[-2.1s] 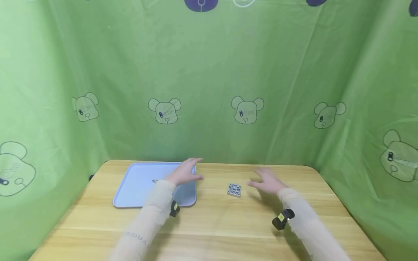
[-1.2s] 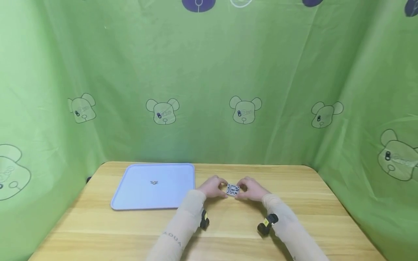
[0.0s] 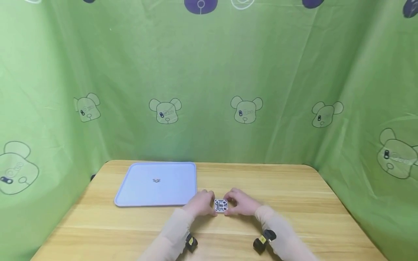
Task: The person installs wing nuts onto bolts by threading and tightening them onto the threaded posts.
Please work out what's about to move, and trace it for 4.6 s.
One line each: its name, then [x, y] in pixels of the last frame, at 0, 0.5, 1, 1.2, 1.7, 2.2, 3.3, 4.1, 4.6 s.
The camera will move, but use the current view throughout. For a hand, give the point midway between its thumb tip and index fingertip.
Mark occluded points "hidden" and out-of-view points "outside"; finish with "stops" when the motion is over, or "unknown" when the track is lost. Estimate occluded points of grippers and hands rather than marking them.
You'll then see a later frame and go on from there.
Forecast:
small metal wing nut: [157, 181] [157, 181] [157, 181] [157, 181] [157, 181] [157, 181] [158, 181] [162, 171] [177, 165]
left hand: [226, 206] [224, 208] [212, 186] [200, 175] [172, 163] [166, 174] [168, 182] [173, 173] [187, 167]

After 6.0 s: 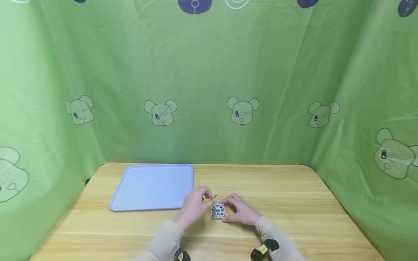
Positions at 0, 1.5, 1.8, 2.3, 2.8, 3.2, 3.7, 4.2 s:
small metal wing nut: [214, 197] [215, 206] [214, 206] [213, 206] [213, 205] [212, 205] [214, 206] [214, 207]

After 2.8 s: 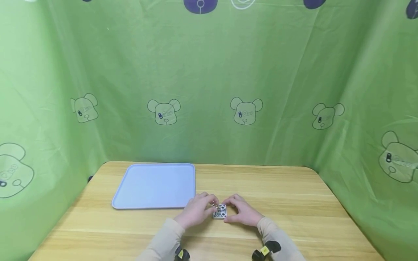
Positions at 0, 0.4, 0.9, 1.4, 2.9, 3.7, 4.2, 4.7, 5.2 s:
left hand: [228, 206] [228, 203] [228, 194] [231, 204] stops

